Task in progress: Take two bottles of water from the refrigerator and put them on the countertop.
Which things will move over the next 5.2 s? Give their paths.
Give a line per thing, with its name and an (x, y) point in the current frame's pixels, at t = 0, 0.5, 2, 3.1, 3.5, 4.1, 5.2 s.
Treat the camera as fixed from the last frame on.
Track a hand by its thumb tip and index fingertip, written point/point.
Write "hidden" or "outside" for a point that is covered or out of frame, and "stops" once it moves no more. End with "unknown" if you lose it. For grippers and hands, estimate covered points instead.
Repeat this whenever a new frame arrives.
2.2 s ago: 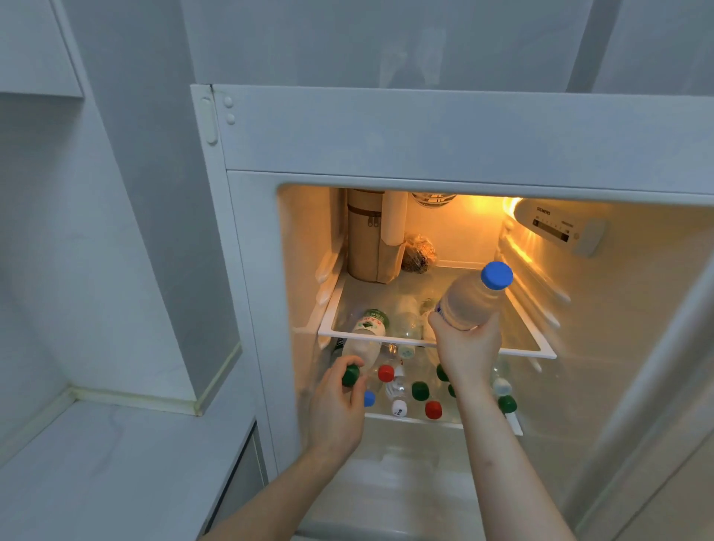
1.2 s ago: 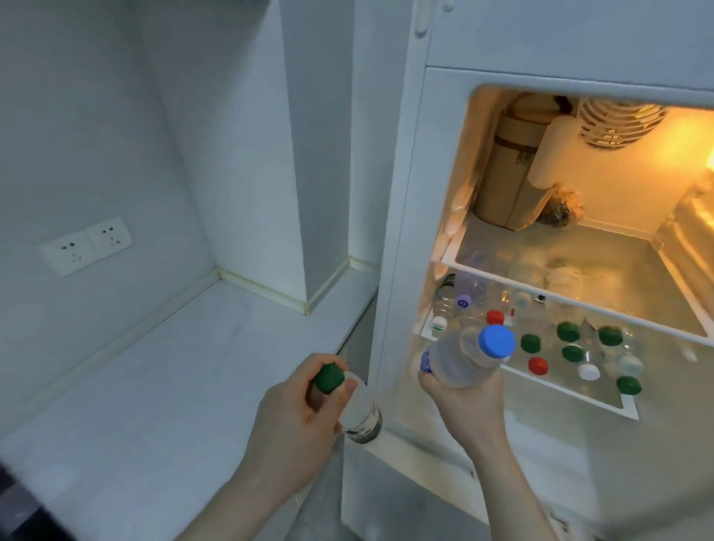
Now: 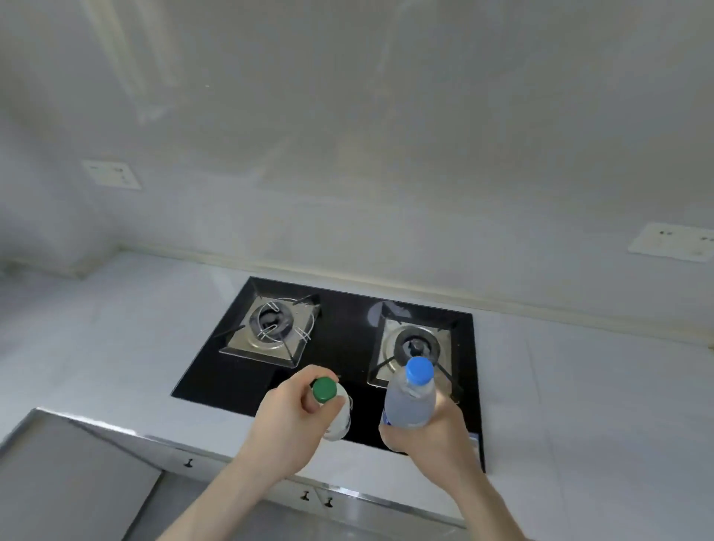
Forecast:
green-capped water bottle: (336, 414) (171, 453) outside outside outside outside outside
blue-capped water bottle with blue label: (409, 397) (242, 398) outside outside outside outside outside
left hand: (340, 401)/(338, 391) (149, 430)/(142, 421) outside outside outside outside outside
right hand: (384, 434)/(399, 406) (239, 439)/(240, 403) outside outside outside outside outside

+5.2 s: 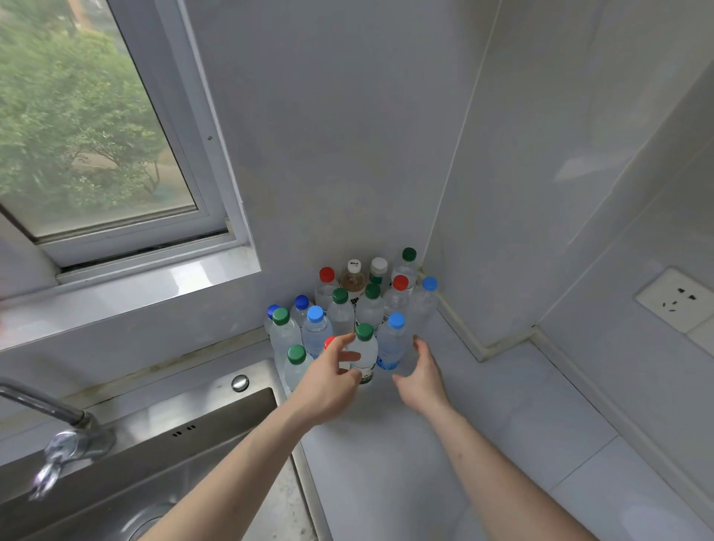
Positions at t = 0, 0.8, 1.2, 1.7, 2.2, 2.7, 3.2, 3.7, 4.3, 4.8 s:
left hand: (353, 370)/(353, 331) outside/(543, 515) outside unknown
right hand: (395, 374)/(413, 338) outside unknown

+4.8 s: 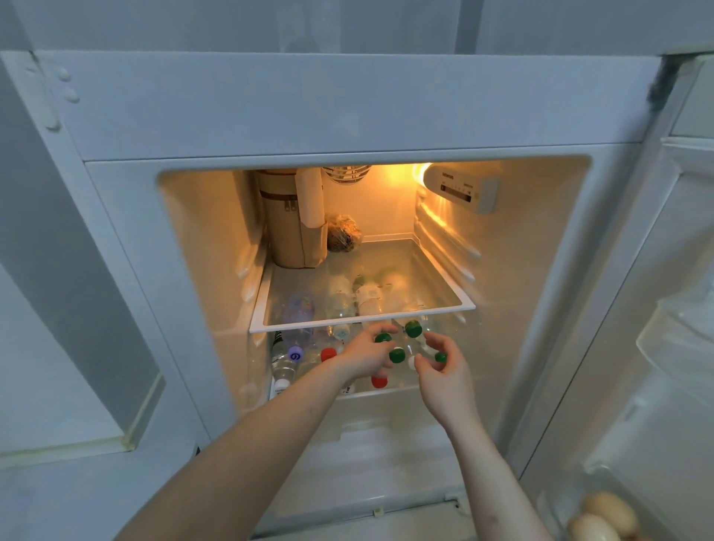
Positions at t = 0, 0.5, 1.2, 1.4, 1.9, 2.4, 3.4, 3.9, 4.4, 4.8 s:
green-capped water bottle: (374, 311) (369, 318) (365, 357) (356, 361) (333, 412) outside hidden hidden hidden hidden
green-capped water bottle: (402, 303) (402, 302) (408, 315) (411, 319) (424, 343) (337, 505) hidden hidden hidden hidden
left hand: (392, 343)/(399, 330) (383, 342)/(388, 334) (345, 379)/(356, 371) (336, 382)/(345, 370) (320, 407)/(333, 401) outside unknown
right hand: (420, 355)/(426, 332) (409, 331)/(416, 316) (396, 325)/(415, 328) (406, 329)/(418, 329) (442, 350)/(455, 341) (311, 469)/(324, 464) unknown

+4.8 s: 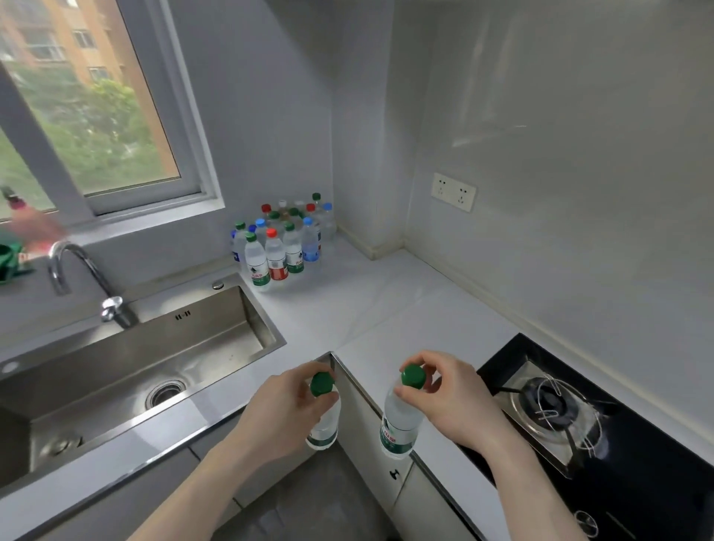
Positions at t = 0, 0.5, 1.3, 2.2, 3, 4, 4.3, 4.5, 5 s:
green-capped water bottle: (325, 416) (320, 340) (317, 272) (328, 238) (323, 232) (322, 232) (322, 232) hidden hidden
green-capped water bottle: (402, 416) (381, 344) (368, 290) (357, 256) (344, 251) (340, 246) (340, 246) (340, 246) hidden
left hand: (334, 391)/(333, 381) (328, 315)/(326, 308) (325, 250)/(320, 248) (332, 220)/(326, 217) (326, 212)/(321, 209) (353, 241)/(362, 233) (420, 266)/(434, 259) (487, 313)/(509, 306) outside
right hand: (397, 386)/(406, 376) (374, 307)/(380, 299) (357, 248)/(362, 244) (347, 220)/(350, 217) (337, 216)/(339, 215) (389, 239)/(391, 222) (461, 283)/(474, 258) (535, 350)/(555, 320) outside

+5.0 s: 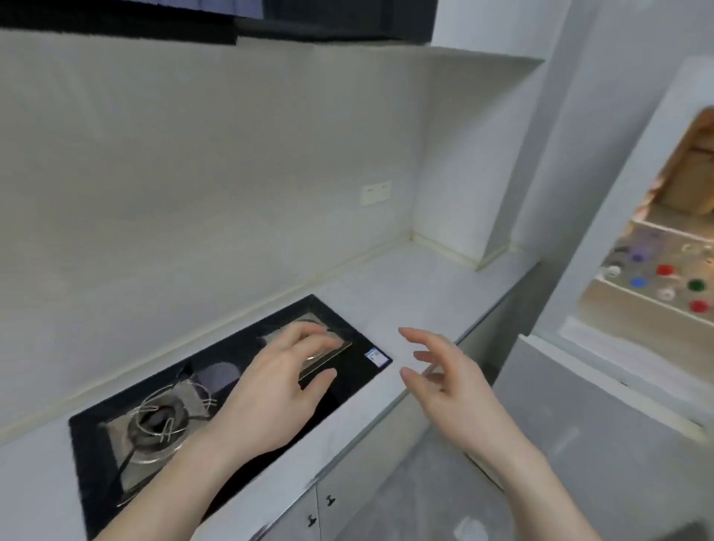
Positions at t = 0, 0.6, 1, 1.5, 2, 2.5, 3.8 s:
purple-tinted water bottle: (644, 245) (644, 245) (644, 245) (644, 245) (644, 245) (644, 245) (661, 244)
pale blue water bottle: hidden (703, 256) (703, 256) (703, 256) (703, 256) (703, 256) outside
left hand: (333, 370)/(344, 345) (556, 296)/(568, 284) (601, 271)/(612, 261) (638, 264)/(650, 254) (668, 259)/(671, 250) (659, 262)/(664, 254) (666, 252)/(670, 247)
right hand: (406, 367)/(399, 329) (626, 322)/(633, 289) (667, 288)/(679, 262) (700, 269)/outside (703, 253)/outside (682, 259)/(697, 253) (707, 256)/outside

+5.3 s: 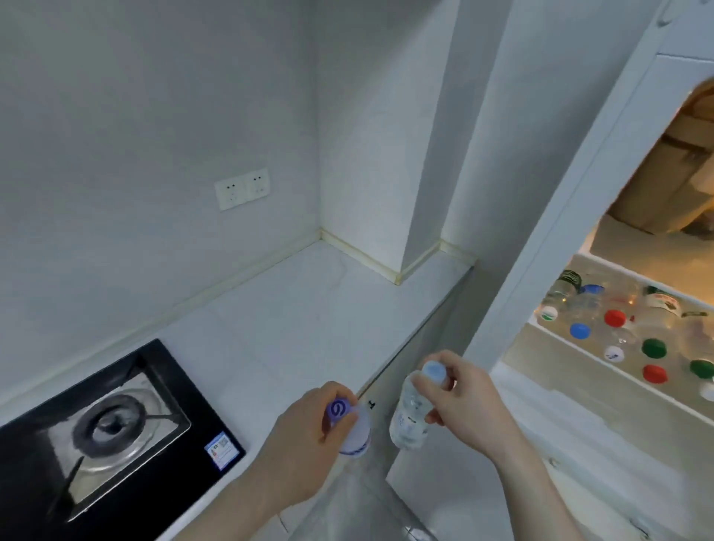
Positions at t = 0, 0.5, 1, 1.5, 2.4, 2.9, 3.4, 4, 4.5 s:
purple-tinted water bottle: (350, 427) (162, 540) outside hidden hidden hidden hidden hidden hidden
pale blue water bottle: (415, 408) (245, 451) outside hidden hidden hidden hidden hidden hidden
left hand: (349, 410)/(354, 409) (145, 534)/(151, 526) outside unknown
right hand: (418, 375)/(424, 379) (233, 439)/(232, 433) outside unknown

